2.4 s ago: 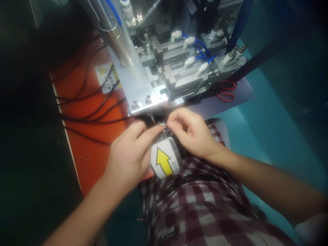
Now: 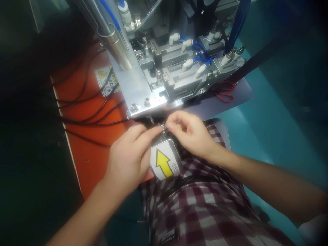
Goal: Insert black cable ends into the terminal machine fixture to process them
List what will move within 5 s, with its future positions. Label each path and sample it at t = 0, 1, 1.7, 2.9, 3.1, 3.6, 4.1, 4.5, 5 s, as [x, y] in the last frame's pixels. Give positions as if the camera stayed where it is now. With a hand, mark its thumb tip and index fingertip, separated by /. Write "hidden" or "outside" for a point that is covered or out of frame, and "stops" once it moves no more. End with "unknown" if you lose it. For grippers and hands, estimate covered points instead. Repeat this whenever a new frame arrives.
right hand: [170, 125]/[167, 128] [170, 122]/[170, 129] [167, 123]/[165, 126] [171, 122]/[168, 127] [167, 123]/[161, 124] [163, 125]/[163, 130] [165, 124]/[165, 128] stops

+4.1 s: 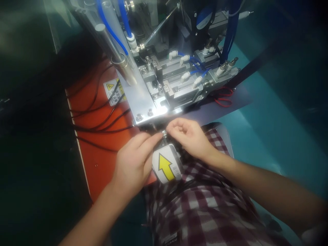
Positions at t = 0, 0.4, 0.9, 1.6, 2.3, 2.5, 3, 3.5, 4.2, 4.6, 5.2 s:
black cable: [100, 148] [102, 148] [100, 147] [93, 150] [94, 147] [94, 148] [93, 148] [91, 149] [82, 155] [81, 163] [81, 165]
left hand: [152, 146]/[161, 136] [153, 146]/[161, 136] [152, 145]/[161, 134] [137, 150]/[149, 141] [139, 148]/[148, 142] [138, 148]/[147, 142] [138, 148]/[145, 141] [137, 150]/[148, 144] [122, 155]/[130, 150] [119, 158]/[130, 151] [121, 156]/[129, 151]
right hand: [166, 129]/[167, 133] [167, 129]/[168, 133] [167, 127]/[168, 132] [166, 128]/[169, 137] [165, 127]/[176, 138] [166, 127]/[173, 137] [166, 127]/[172, 136] [166, 128]/[173, 137] [165, 128]/[171, 136] [164, 128]/[170, 136] [166, 126]/[173, 136]

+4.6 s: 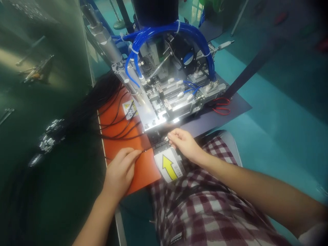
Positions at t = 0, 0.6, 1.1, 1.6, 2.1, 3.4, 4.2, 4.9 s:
black cable: [110, 159] [109, 160] [111, 158] [109, 158] [109, 163] [109, 161] [105, 155] [107, 152]
left hand: [133, 158]/[141, 153] [135, 157]/[140, 153] [134, 157]/[140, 153] [134, 158]/[141, 153] [135, 158]/[142, 155] [131, 164]/[139, 154] [128, 152]/[138, 145] [128, 150]/[137, 143]
right hand: [167, 134]/[171, 141] [168, 133]/[174, 141] [172, 133]/[174, 143] [170, 135]/[173, 142] [208, 152]/[211, 161] [200, 169]/[205, 177] [200, 172]/[206, 180] [198, 178]/[205, 186]

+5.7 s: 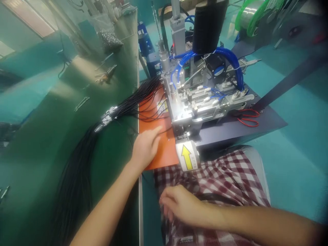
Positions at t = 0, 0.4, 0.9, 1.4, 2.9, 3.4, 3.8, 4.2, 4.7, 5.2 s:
black cable: [143, 139] [151, 136] stops
black cable: hidden [164, 166] [148, 141] [147, 145] [147, 141] [147, 142] [146, 143] [146, 142] [146, 146] [146, 146]
left hand: [159, 139]/[162, 131] [156, 174]/[159, 176] [183, 142]/[188, 141] [181, 144]/[185, 145] [184, 138]/[183, 139] [179, 134]/[179, 139] [180, 137]/[179, 140] [179, 137]/[177, 141] [185, 145]/[183, 146] [181, 137]/[177, 141]
right hand: [164, 200]/[161, 210] [184, 155]/[185, 168] [193, 136]/[190, 133] [193, 137]/[186, 132] [182, 137]/[183, 143] [180, 143]/[181, 147] [181, 139]/[184, 142] [181, 139]/[183, 147] [184, 140]/[180, 145] [180, 140]/[180, 140]

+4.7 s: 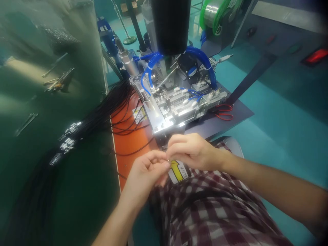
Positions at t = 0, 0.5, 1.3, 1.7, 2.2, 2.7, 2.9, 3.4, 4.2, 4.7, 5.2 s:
black cable: [123, 177] [123, 177] [122, 177] [122, 176] [121, 175] [119, 174] [120, 175] [118, 173] [121, 175] [121, 171] [127, 162]
left hand: [171, 162]/[170, 161] [166, 153]/[162, 158] [163, 153]/[161, 158] [161, 151]/[161, 157] [161, 153]/[160, 157] [160, 154]/[158, 160] [162, 154]/[160, 161] [163, 156]/[160, 162] [167, 157]/[164, 160] [163, 152]/[157, 155] [171, 144]/[165, 138]
right hand: [170, 157]/[166, 162] [166, 156]/[165, 155] [162, 153]/[165, 154] [162, 153]/[164, 157] [162, 154]/[166, 159] [164, 152]/[166, 155] [164, 155]/[168, 158] [161, 158]/[164, 165] [166, 154]/[167, 159] [164, 152]/[164, 156] [171, 140]/[174, 144]

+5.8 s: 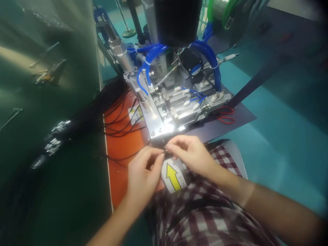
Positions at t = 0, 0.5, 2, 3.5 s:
black cable: [121, 165] [118, 167] [118, 169] [113, 171]
left hand: [163, 156]/[164, 157] [160, 158]/[162, 159] [161, 163]/[163, 165] [160, 160]/[159, 161]
right hand: [167, 147]/[168, 152] [169, 143]/[165, 145] [173, 148]/[174, 153] [164, 152]/[166, 155]

